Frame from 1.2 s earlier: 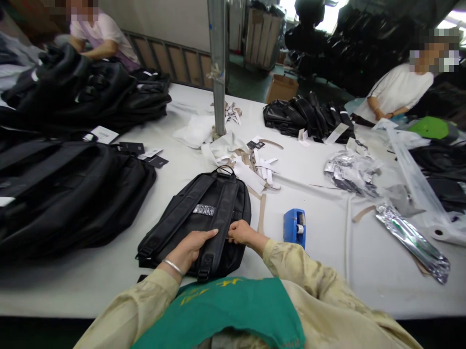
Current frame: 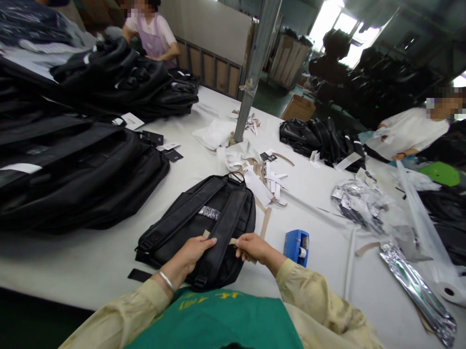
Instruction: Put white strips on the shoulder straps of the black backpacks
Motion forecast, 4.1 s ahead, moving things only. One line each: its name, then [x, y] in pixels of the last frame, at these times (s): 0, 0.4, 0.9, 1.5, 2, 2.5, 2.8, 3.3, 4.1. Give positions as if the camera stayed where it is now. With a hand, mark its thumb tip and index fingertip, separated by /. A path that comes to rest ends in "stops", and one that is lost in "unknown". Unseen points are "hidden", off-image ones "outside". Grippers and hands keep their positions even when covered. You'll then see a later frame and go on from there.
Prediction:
white paper strip: [232, 241] [203, 236] [201, 232] [213, 236] [217, 234] [217, 235] [219, 237] [221, 242] [216, 238]
right hand: [233, 242]/[236, 248] [228, 242]/[229, 246] [225, 245]/[229, 249] [217, 237]/[213, 238] [215, 231]/[214, 232] [212, 231]/[209, 232] [213, 231]/[211, 231] [209, 232]/[208, 235] [217, 244]/[216, 244]

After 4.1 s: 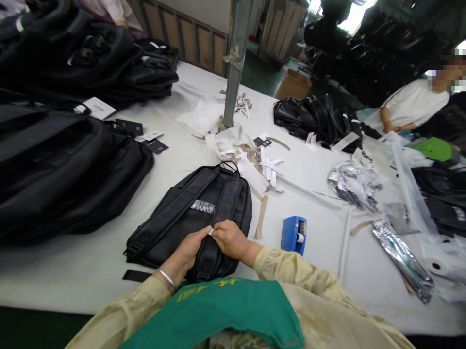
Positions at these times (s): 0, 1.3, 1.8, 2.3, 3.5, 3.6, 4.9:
left hand: [213, 230]/[214, 234] [212, 229]/[212, 229] [213, 230]/[212, 231] [213, 231]/[213, 232] [215, 231]/[215, 233] [214, 231]/[215, 233] [181, 218]/[175, 215]
right hand: [212, 238]/[212, 237] [306, 250]/[301, 254] [307, 265]/[305, 265] [285, 274]/[287, 278] [223, 240]/[226, 242] [224, 239]/[226, 242] [235, 239]/[243, 233]

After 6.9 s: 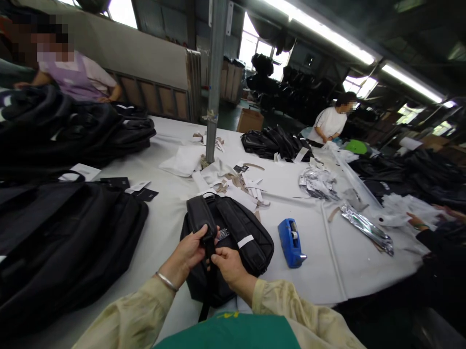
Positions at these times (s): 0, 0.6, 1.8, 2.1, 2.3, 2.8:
left hand: [209, 227]/[215, 228] [206, 217]/[213, 219] [210, 198]/[211, 195] [212, 207]/[214, 204] [206, 202]/[210, 206] [173, 220]/[173, 228]
right hand: [210, 253]/[210, 254] [205, 244]/[205, 248] [210, 261]/[208, 267] [210, 253]/[213, 238] [198, 237]/[195, 237] [186, 271]/[188, 260]

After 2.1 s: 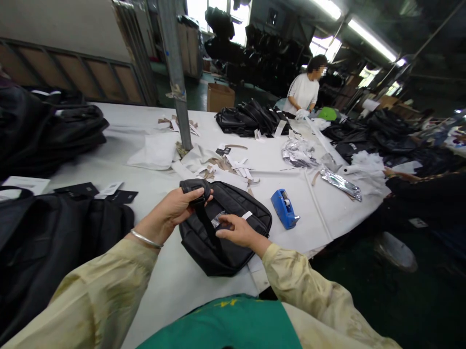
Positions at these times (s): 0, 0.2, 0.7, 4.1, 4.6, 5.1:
left hand: [207, 193]/[208, 189] [199, 189]/[204, 192] [168, 213]/[171, 221] unknown
right hand: [215, 234]/[215, 221] [200, 223]/[196, 224] [196, 256]/[194, 247] unknown

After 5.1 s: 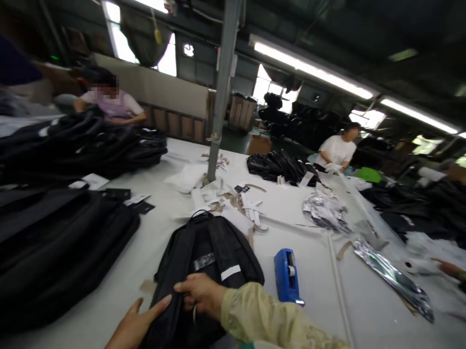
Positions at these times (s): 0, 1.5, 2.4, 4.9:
white paper strip: [148, 287] [161, 296] [167, 297] hidden
right hand: [171, 294]/[185, 287] [162, 287]/[155, 276] [164, 304]/[164, 300] [300, 318]/[300, 323]

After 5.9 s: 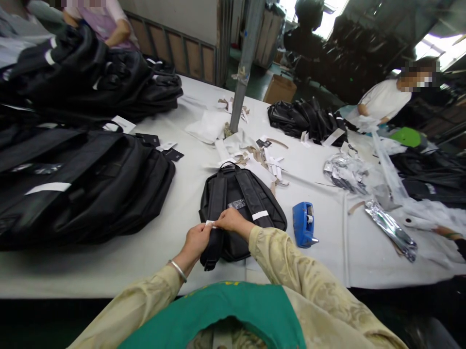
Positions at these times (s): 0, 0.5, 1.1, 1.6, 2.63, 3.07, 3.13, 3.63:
black backpack: [239, 211] [240, 214] [241, 212] [242, 212] [234, 211] [231, 210] stops
white paper strip: [260, 214] [260, 214] [260, 214] [260, 214] [251, 215] [243, 216] stops
white paper strip: [211, 224] [212, 224] [212, 220] [215, 220] [225, 220] [216, 215] stops
left hand: [212, 223]/[211, 233] [212, 223]/[212, 230] [210, 220]/[212, 223] [215, 218]/[214, 225] [209, 242]/[208, 246] [204, 238]/[208, 241] stops
right hand: [214, 225]/[218, 227] [218, 227]/[219, 230] [216, 219]/[221, 227] [212, 220]/[220, 226] [267, 217]/[268, 218] [258, 233]/[254, 240] [256, 232]/[252, 237] [255, 234]/[254, 240]

